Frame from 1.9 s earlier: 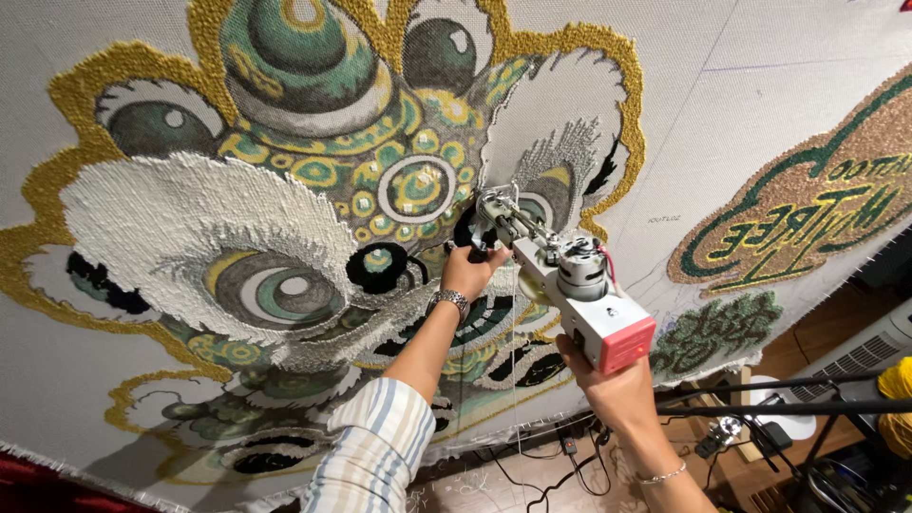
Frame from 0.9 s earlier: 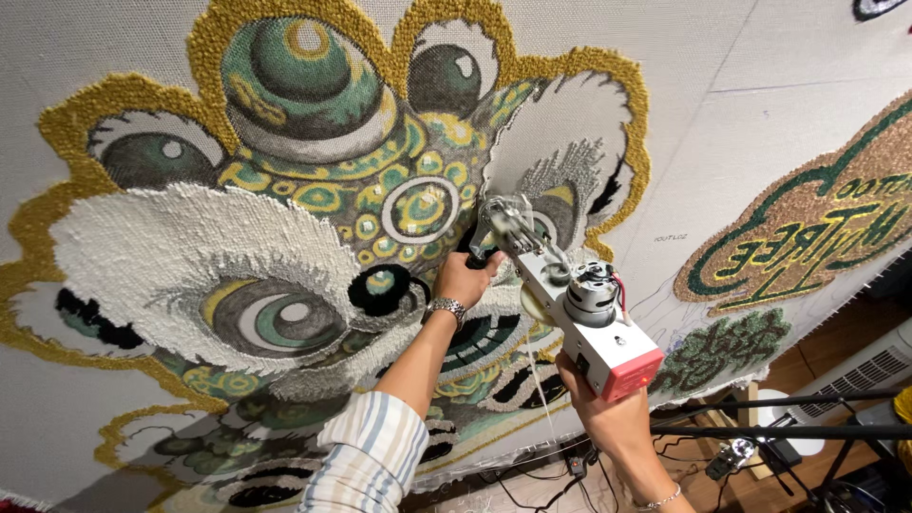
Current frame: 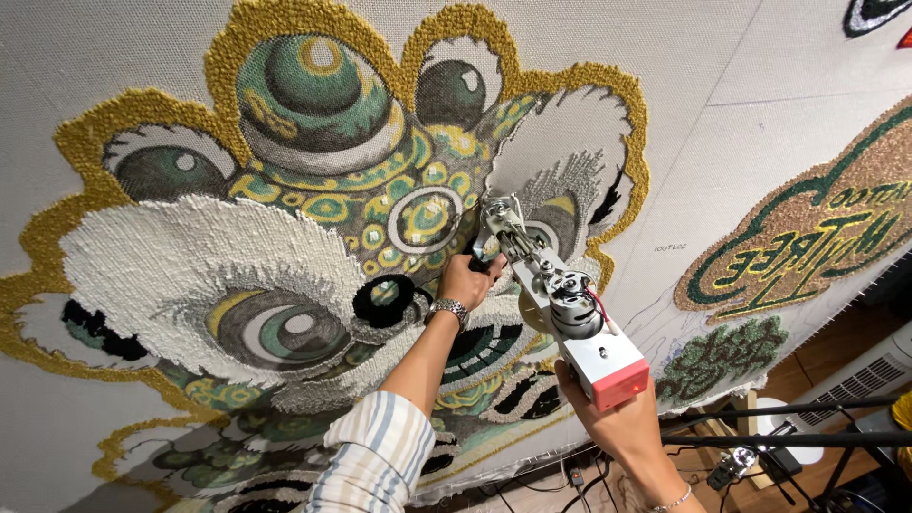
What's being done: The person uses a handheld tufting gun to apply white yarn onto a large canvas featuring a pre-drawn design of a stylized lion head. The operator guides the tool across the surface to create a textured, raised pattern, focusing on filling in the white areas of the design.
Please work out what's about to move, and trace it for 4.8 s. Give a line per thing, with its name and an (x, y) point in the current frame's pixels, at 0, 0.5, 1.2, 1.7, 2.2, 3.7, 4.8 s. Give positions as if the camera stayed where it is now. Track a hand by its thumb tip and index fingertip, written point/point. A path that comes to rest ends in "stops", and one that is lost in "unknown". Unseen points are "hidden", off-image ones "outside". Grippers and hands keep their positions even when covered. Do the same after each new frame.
silver and pink tufting gun: (567, 313) (574, 310) (591, 298) (601, 295) (647, 297) (676, 334) (650, 323)
white yarn strand: hidden hidden (519, 367) (545, 374) (556, 378) (554, 417) (552, 402)
left hand: (505, 259)/(491, 275) (509, 256)/(489, 279) (507, 248)/(486, 273) (511, 246)/(489, 272) (555, 274)/(546, 271) (555, 334)/(557, 338) (560, 310)/(550, 317)
right hand: (559, 369)/(580, 330) (564, 363)/(583, 328) (575, 356)/(579, 376) (583, 350)/(590, 364) (652, 360)/(644, 356) (701, 392)/(663, 393) (667, 382)/(643, 377)

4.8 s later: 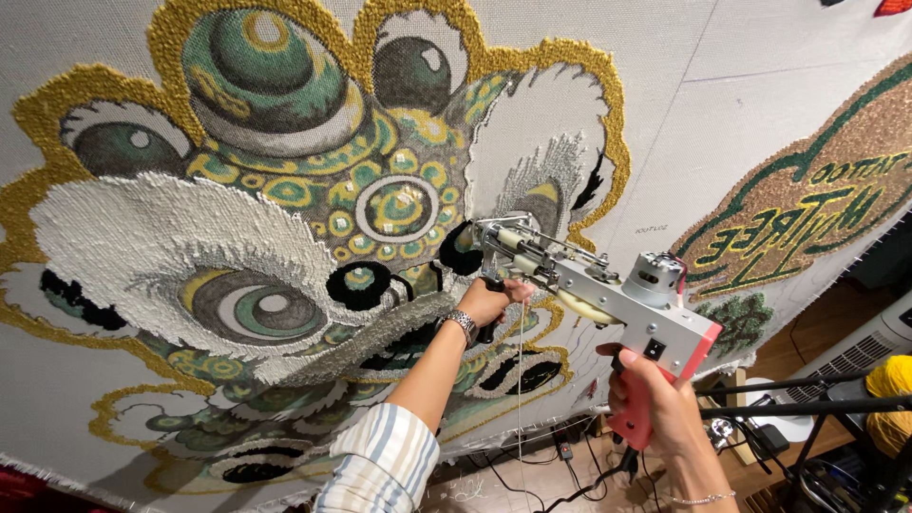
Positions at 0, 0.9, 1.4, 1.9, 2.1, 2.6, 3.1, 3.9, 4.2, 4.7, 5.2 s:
silver and pink tufting gun: (618, 301) (639, 310) (635, 304) (631, 299) (613, 288) (567, 288) (557, 297) (560, 290) (554, 288) (558, 285) (561, 278)
white yarn strand: (520, 378) (527, 390) (522, 385) (528, 381) (521, 371) (510, 377) (502, 373) (489, 366) (532, 368) (523, 368) (508, 380)
left hand: (532, 288)/(525, 295) (543, 301)/(526, 310) (542, 299)/(528, 304) (540, 291)/(526, 297) (532, 284)/(523, 288) (497, 262)/(481, 278) (487, 256)/(469, 279) (488, 242)/(471, 261) (486, 240)/(467, 261) (487, 231)/(468, 249) (489, 225)/(465, 245)
right hand: (627, 357)/(607, 353) (659, 363)/(638, 358) (654, 355)/(623, 358) (647, 349)/(619, 351) (623, 348)/(606, 343) (561, 344)/(566, 347) (545, 348)/(552, 356) (544, 344)/(550, 336) (537, 340)/(546, 332) (539, 339)/(545, 331) (541, 334)/(542, 330)

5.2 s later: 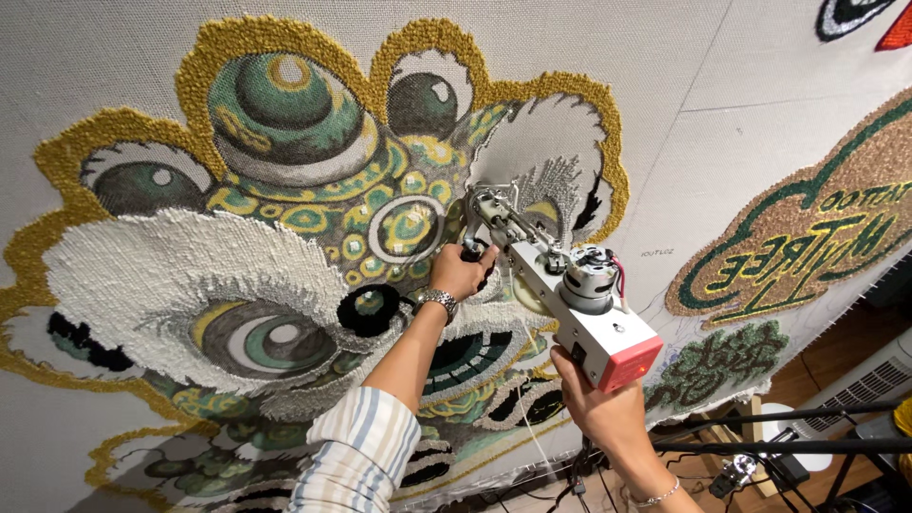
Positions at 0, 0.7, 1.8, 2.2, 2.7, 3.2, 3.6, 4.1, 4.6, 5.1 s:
silver and pink tufting gun: (573, 302) (581, 282) (594, 259) (596, 253) (607, 241) (624, 244) (630, 246) (627, 246) (629, 240) (708, 263)
white yarn strand: (524, 406) hidden (525, 345) (494, 361) (545, 370) (487, 362) (491, 368) (503, 370) (525, 378) (555, 387)
left hand: (498, 252)/(475, 272) (502, 237)/(480, 258) (507, 212)/(488, 240) (507, 207)/(483, 232) (511, 200)/(498, 227) (518, 203)/(506, 230) (525, 213)/(524, 221) (524, 214)/(522, 223) (525, 215)/(522, 220) (581, 243)/(577, 253)
right hand: (557, 358)/(557, 355) (563, 339)/(567, 357) (573, 323)/(574, 328) (577, 316)/(581, 327) (588, 303)/(593, 307) (607, 309)/(609, 314) (622, 315)/(618, 317) (627, 316)/(621, 322) (632, 311)/(622, 310) (737, 340)/(690, 319)

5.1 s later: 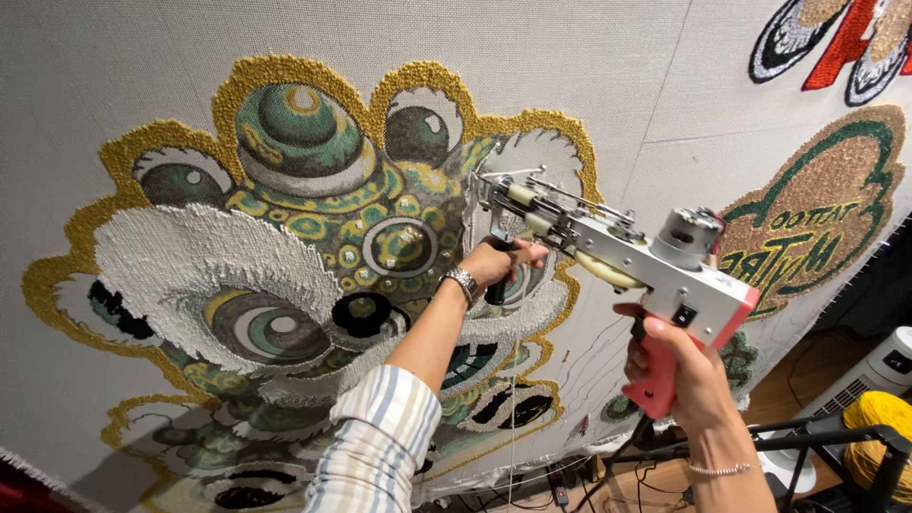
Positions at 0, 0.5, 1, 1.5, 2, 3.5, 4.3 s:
silver and pink tufting gun: (641, 266) (653, 306) (630, 344) (623, 351) (608, 342) (605, 336) (587, 330)
white yarn strand: (514, 370) (518, 398) (503, 432) (505, 433) (489, 431) (495, 417) (493, 407)
left hand: (543, 250)/(542, 260) (549, 292)/(548, 294) (531, 335)/(531, 341) (517, 352)/(518, 358) (507, 349)/(506, 356) (510, 341)/(510, 341) (503, 324)/(499, 328)
right hand: (652, 324)/(623, 311) (667, 377)/(630, 360) (652, 403)/(618, 392) (644, 405)/(613, 398) (627, 392)/(599, 388) (623, 383)/(606, 389) (594, 378)/(579, 371)

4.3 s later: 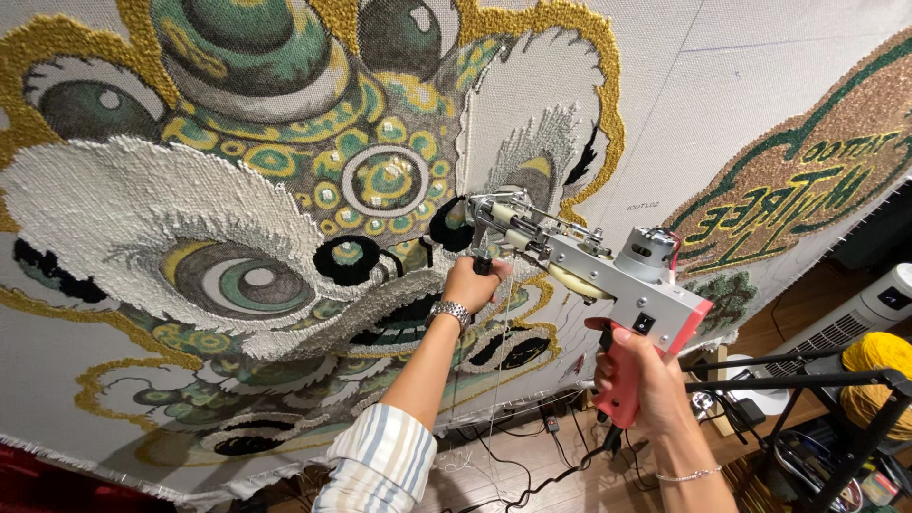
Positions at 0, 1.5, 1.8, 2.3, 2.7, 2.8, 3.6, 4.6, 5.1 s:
silver and pink tufting gun: (608, 278) (552, 268) (556, 264) (561, 264) (567, 255) (567, 253) (570, 235) (584, 202) (594, 194)
white yarn strand: (499, 363) (502, 368) (508, 365) (517, 358) (495, 337) (477, 382) hidden (514, 334) (522, 301)
left hand: (508, 269)/(503, 274) (436, 238)/(427, 238) (437, 231)/(428, 234) (438, 225)/(429, 229) (439, 218)/(430, 216) (439, 215)/(429, 218) (439, 194)/(427, 196) (441, 168)/(428, 169) (441, 158)/(429, 142)
right hand: (620, 336)/(598, 326) (532, 321)/(533, 330) (536, 315)/(536, 322) (539, 314)/(541, 329) (543, 307)/(544, 317) (542, 304)/(543, 315) (544, 290)/(547, 294) (553, 261)/(558, 266) (557, 253)/(563, 257)

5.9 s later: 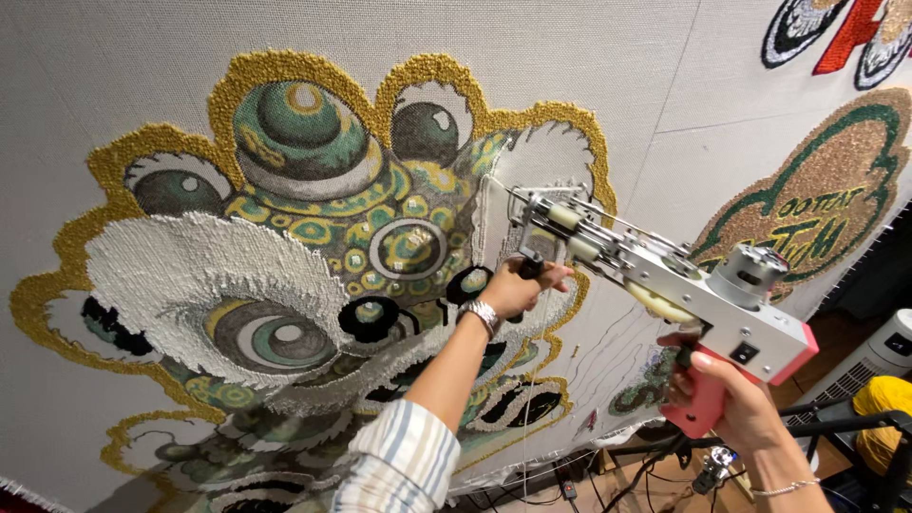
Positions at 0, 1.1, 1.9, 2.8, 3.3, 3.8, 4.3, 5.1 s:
silver and pink tufting gun: (687, 292) (596, 317) (516, 416) (567, 439) (656, 400) (670, 400) (661, 395) (666, 375)
white yarn strand: (530, 392) (547, 418) (672, 391) (709, 397) (657, 424) (599, 453) (533, 487) (516, 487)
left hand: (565, 271)/(568, 275) (499, 352)/(505, 353) (464, 441)/(462, 471) (489, 458)/(491, 472) (551, 422)/(555, 431) (556, 427)/(553, 421) (540, 412)/(548, 403) (559, 378)/(541, 384)
right hand: (697, 357)/(664, 344) (595, 480)/(600, 485) (776, 255)/(759, 258) (727, 362)/(719, 347) (714, 442)/(690, 433) (717, 442)/(700, 436) (702, 437)/(683, 438) (698, 430)/(672, 436)

